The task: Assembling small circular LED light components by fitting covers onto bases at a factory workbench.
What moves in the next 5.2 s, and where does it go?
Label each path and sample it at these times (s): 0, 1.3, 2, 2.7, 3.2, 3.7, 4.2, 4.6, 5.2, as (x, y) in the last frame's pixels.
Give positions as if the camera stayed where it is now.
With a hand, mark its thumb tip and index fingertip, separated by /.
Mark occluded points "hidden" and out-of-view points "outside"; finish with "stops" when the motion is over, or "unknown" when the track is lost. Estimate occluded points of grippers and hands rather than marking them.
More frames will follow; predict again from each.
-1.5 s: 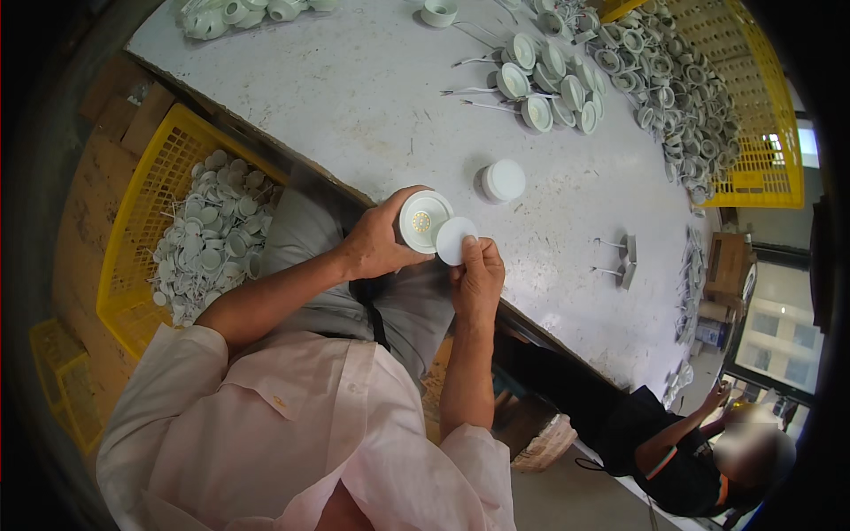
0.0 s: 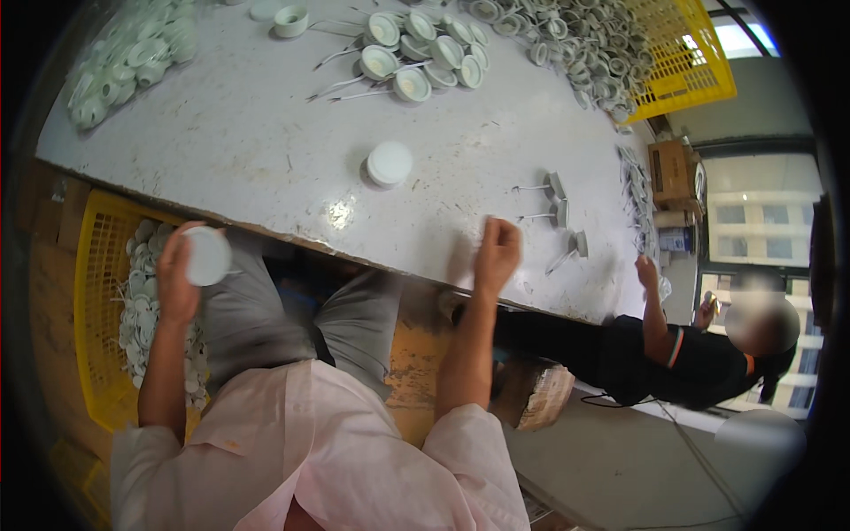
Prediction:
white round LED lamp base: (579, 244) (514, 264) (346, 244) (300, 246) (304, 247) (303, 245) (308, 238) (308, 238) (308, 245)
white disc cover: hidden hidden hidden (396, 159) (407, 162) (430, 174) (398, 202) (377, 225) (333, 238)
left hand: (182, 242)/(194, 227) (272, 284)/(279, 274) (368, 275)/(352, 208) (340, 269)/(315, 208) (341, 275)/(318, 214) (338, 274)/(315, 215) (343, 264)/(325, 206) (342, 263)/(326, 202) (334, 253)/(328, 208)
right hand: (486, 220)/(488, 224) (500, 293)/(495, 300) (358, 300)/(360, 301) (412, 163)/(418, 169) (424, 160)/(420, 169) (442, 180)/(440, 177) (410, 203)/(408, 205) (387, 221)/(387, 224) (344, 231)/(361, 235)

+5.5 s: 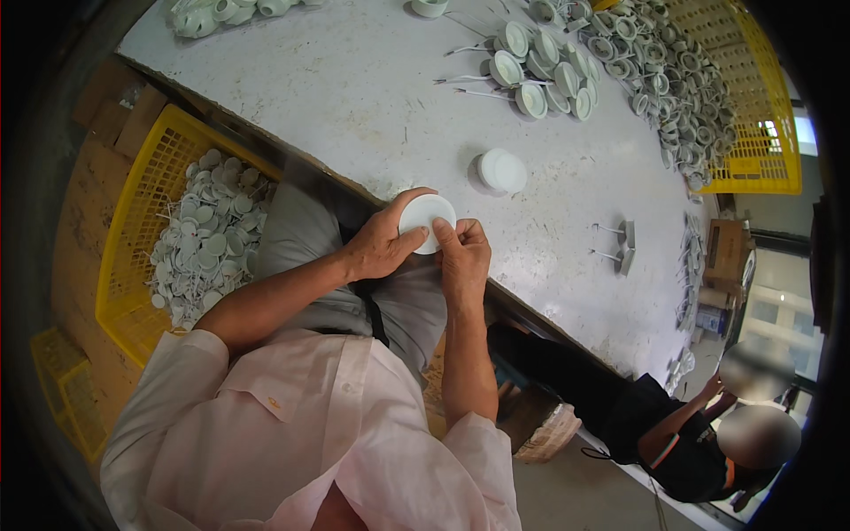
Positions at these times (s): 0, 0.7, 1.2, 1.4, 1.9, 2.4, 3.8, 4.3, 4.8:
white round LED lamp base: (426, 223) (358, 207) (197, 219) (192, 237) hidden hidden hidden hidden hidden
white disc cover: (428, 223) (358, 207) (198, 218) (193, 236) hidden hidden hidden hidden hidden
white round LED lamp base: (627, 260) (627, 260) (627, 260) (635, 261) (613, 242) (455, 225) (422, 204) (420, 205) (426, 213)
white disc cover: hidden hidden hidden hidden hidden (503, 170) (511, 193) (482, 210) (431, 212)
left hand: (426, 231)/(433, 194) (358, 200)/(361, 180) (195, 217)/(190, 204) (191, 241)/(184, 230) (282, 229)/(284, 224) (463, 261)/(460, 193) (433, 235)/(424, 174) (430, 234)/(422, 175) (429, 247)/(430, 182)
right hand: (439, 218)/(452, 235) (494, 224)/(489, 228) (610, 251)/(607, 264) (610, 267)/(607, 273) (582, 274)/(579, 279) (446, 263)/(452, 257) (520, 204)/(514, 206) (490, 212)/(488, 224) (441, 213)/(456, 220)

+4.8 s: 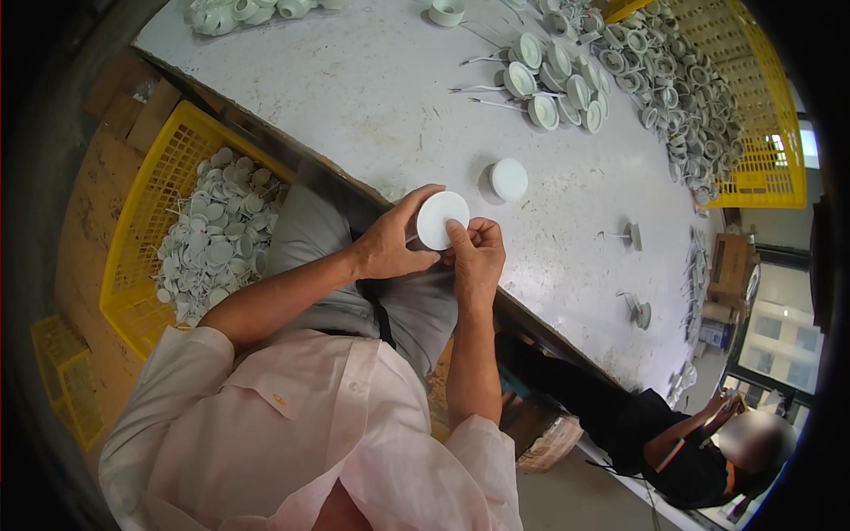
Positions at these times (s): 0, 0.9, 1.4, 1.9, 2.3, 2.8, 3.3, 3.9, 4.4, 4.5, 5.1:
white round LED lamp base: (441, 220) (410, 217) (199, 222) hidden hidden hidden hidden hidden hidden hidden hidden
white disc cover: (444, 220) (412, 216) (198, 221) hidden hidden hidden hidden hidden hidden hidden hidden
white round LED lamp base: (635, 236) (635, 236) (633, 237) (625, 231) (499, 223) (430, 216) (426, 228) (437, 221) (440, 229) (439, 230) (446, 232)
white disc cover: hidden (509, 179) (509, 179) (509, 179) (509, 179) (509, 179) (526, 194) (520, 219) (441, 227) stops
left hand: (440, 255)/(443, 190) (399, 213)/(405, 188) (187, 219)/(189, 212) (200, 225)/(195, 216) (467, 273)/(471, 198) (445, 246)/(437, 185) (436, 255)/(431, 195) (443, 254)/(442, 193) (446, 238)/(449, 204) (442, 234)/(447, 202) (434, 230)/(448, 202)
right hand: (452, 221)/(466, 229) (479, 224)/(482, 230) (618, 238)/(616, 249) (605, 258)/(602, 261) (484, 261)/(484, 255) (519, 197)/(528, 199) (536, 196)/(533, 206) (514, 233)/(521, 224) (448, 264)/(449, 237) (443, 264)/(446, 235) (441, 256)/(442, 237)

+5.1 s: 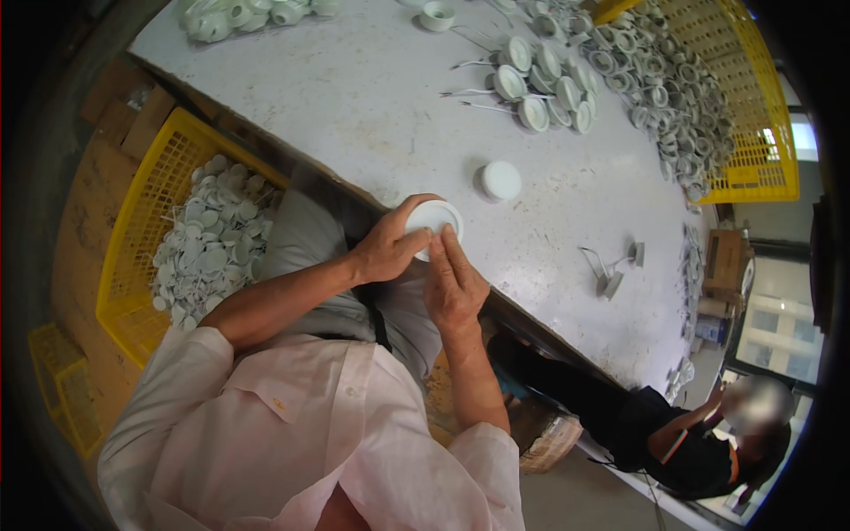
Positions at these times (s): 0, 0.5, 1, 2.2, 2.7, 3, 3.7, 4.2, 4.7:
white round LED lamp base: (434, 228) (219, 177) hidden hidden hidden hidden hidden hidden hidden
white disc cover: (434, 228) (220, 178) hidden hidden hidden hidden hidden hidden hidden
white round LED lamp base: (611, 284) (611, 284) (611, 273) (403, 227) (404, 228) (417, 222) stops
white disc cover: (501, 179) (501, 179) (501, 179) (497, 176) (518, 198) (506, 203) (477, 221) (426, 222) (420, 225)
left hand: (423, 229)/(436, 201) (212, 165)/(221, 156) (171, 233)/(166, 233) (407, 271)/(409, 200) (408, 271)/(411, 203) (418, 265)/(423, 197) (421, 262)/(425, 196) (427, 246)/(426, 195) (414, 235)/(422, 198)
right hand: (431, 254)/(432, 235) (602, 279)/(629, 290) (603, 270)/(621, 279) (514, 180)/(519, 193) (530, 203)/(528, 207) (513, 211)/(517, 203) (484, 225)/(486, 229) (437, 225)/(449, 229) (429, 224)/(443, 231)

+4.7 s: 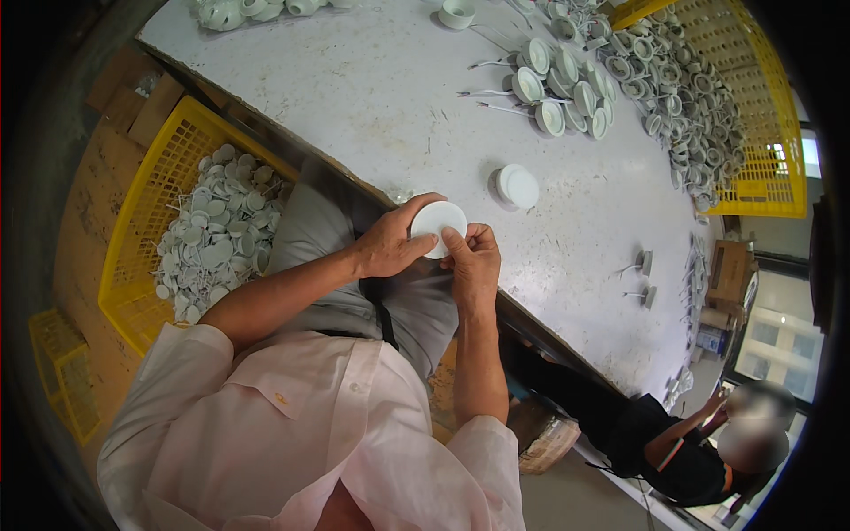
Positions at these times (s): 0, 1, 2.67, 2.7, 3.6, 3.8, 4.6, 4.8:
white round LED lamp base: (438, 228) (213, 197) hidden hidden hidden hidden hidden hidden
white disc cover: (438, 228) (209, 196) hidden hidden hidden hidden hidden hidden
white round LED lamp base: (645, 262) (645, 262) (583, 206) (582, 207) (462, 210) (458, 221) (461, 235) (468, 236)
white disc cover: hidden (518, 188) (518, 188) (518, 188) (518, 188) (519, 187) (534, 194) (547, 213)
left hand: (432, 238)/(442, 201) (208, 193)/(211, 186) (360, 253)/(372, 240) (380, 263)/(393, 246) (465, 245)/(461, 180) (460, 253)/(456, 190) (454, 270)/(458, 210) (458, 270)/(464, 210)
right hand: (447, 227)/(460, 235) (627, 291)/(636, 295) (571, 227)/(573, 233) (568, 229)/(569, 235) (528, 216)/(530, 219) (531, 194)/(535, 202) (551, 200)/(544, 204) (555, 220)/(550, 220)

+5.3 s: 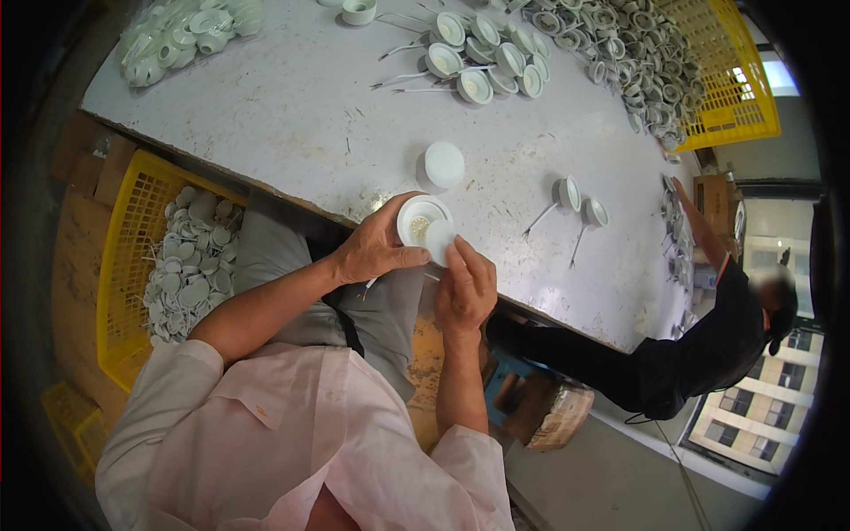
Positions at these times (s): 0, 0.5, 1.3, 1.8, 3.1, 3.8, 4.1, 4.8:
white round LED lamp base: (424, 222) (425, 235) (291, 202) (186, 255) hidden hidden hidden hidden
white disc cover: (442, 243) (426, 236) (291, 201) (187, 254) hidden hidden hidden hidden
white round LED lamp base: (567, 194) (567, 194) (567, 194) (562, 188) (345, 212) (349, 229) (365, 224) (379, 217)
white disc cover: (445, 163) (445, 163) (445, 163) (445, 163) (445, 163) (467, 182) (472, 191) (383, 220)
left hand: (429, 256)/(428, 199) (425, 242)/(431, 208) (299, 219)/(293, 173) (192, 258)/(183, 246) (367, 250)/(350, 180) (363, 263)/(350, 206) (379, 260)/(368, 197) (390, 244)/(395, 199)
right hand: (456, 264)/(453, 245) (432, 272)/(428, 245) (501, 232)/(514, 221) (552, 212)/(555, 221) (401, 231)/(411, 227) (477, 187)/(481, 179) (483, 202)/(484, 190) (405, 255)/(400, 234)

